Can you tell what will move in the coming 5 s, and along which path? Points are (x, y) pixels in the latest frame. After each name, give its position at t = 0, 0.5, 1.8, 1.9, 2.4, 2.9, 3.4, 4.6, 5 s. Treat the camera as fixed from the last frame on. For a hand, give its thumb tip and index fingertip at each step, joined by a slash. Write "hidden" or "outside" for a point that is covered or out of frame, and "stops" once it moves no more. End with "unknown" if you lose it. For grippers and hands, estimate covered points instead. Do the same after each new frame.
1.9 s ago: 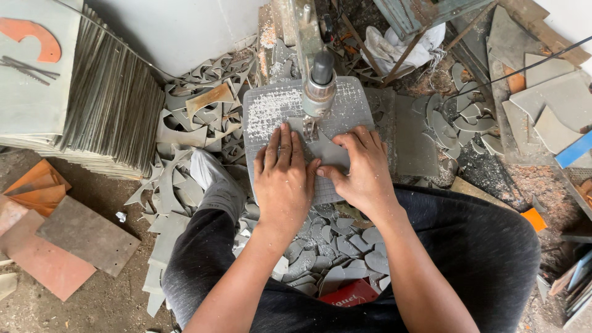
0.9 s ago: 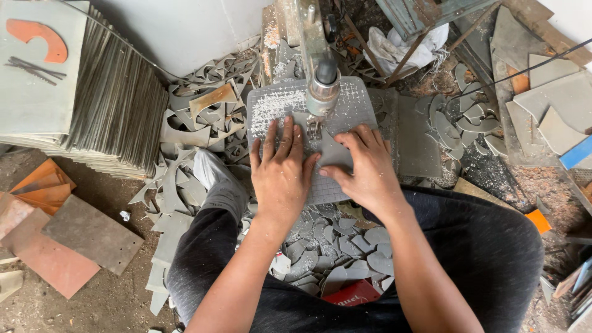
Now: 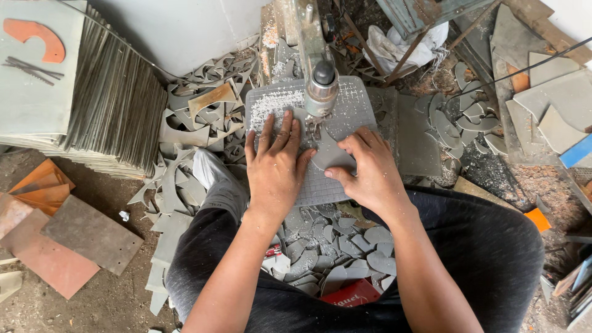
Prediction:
left hand: (312, 151)/(294, 122) (312, 150)/(296, 118) (315, 158)/(294, 129) (315, 158)/(294, 129) (313, 156)/(292, 122) (311, 155)/(294, 121) (309, 154)/(297, 117) (314, 170)/(297, 138) (314, 172)/(296, 136)
right hand: (327, 174)/(343, 150) (325, 173)/(342, 148) (318, 170)/(336, 149) (317, 170)/(336, 149) (324, 186)/(335, 147) (336, 196)/(335, 150) (328, 191)/(335, 155) (310, 190)/(331, 134) (307, 189)/(329, 138)

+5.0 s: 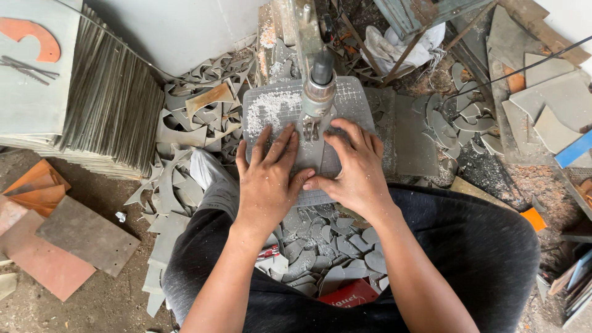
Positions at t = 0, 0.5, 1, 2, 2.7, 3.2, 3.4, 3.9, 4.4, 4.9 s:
gray curved sheet piece with pointed tip: (311, 146) (309, 143) (310, 140) (308, 137) (309, 134) (310, 131) (310, 130) (311, 128) stops
left hand: (311, 173)/(293, 137) (308, 173)/(294, 133) (320, 178)/(295, 131) (304, 172)/(296, 125) (297, 166)/(295, 123) (291, 161)/(293, 121) (291, 159)/(292, 122) (288, 152)/(290, 121) (287, 147)/(286, 122) (286, 142)/(283, 118)
right hand: (305, 190)/(326, 139) (314, 172)/(327, 144) (330, 163)/(327, 144) (334, 160)/(328, 143) stops

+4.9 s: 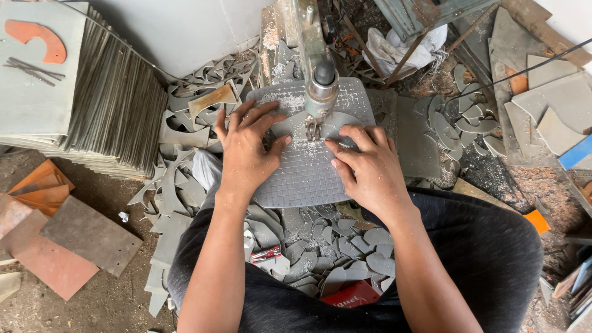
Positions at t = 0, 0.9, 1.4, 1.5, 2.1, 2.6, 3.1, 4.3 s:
gray sheet piece with concave edge: hidden hidden hidden hidden hidden hidden (331, 181) (332, 169)
left hand: (287, 142)/(284, 119) (301, 184)/(302, 168) (305, 243)/(301, 227) (313, 246)/(309, 225) (305, 220)/(283, 209) (324, 253)/(325, 249) (314, 199)/(312, 162) (309, 181)/(309, 166)
right hand: (336, 162)/(329, 149) (386, 133)/(389, 119) (359, 135)/(376, 110) (359, 135)/(375, 110) (355, 136)/(372, 112) (350, 139)/(373, 108) (350, 172)/(351, 165) (346, 189)/(344, 156)

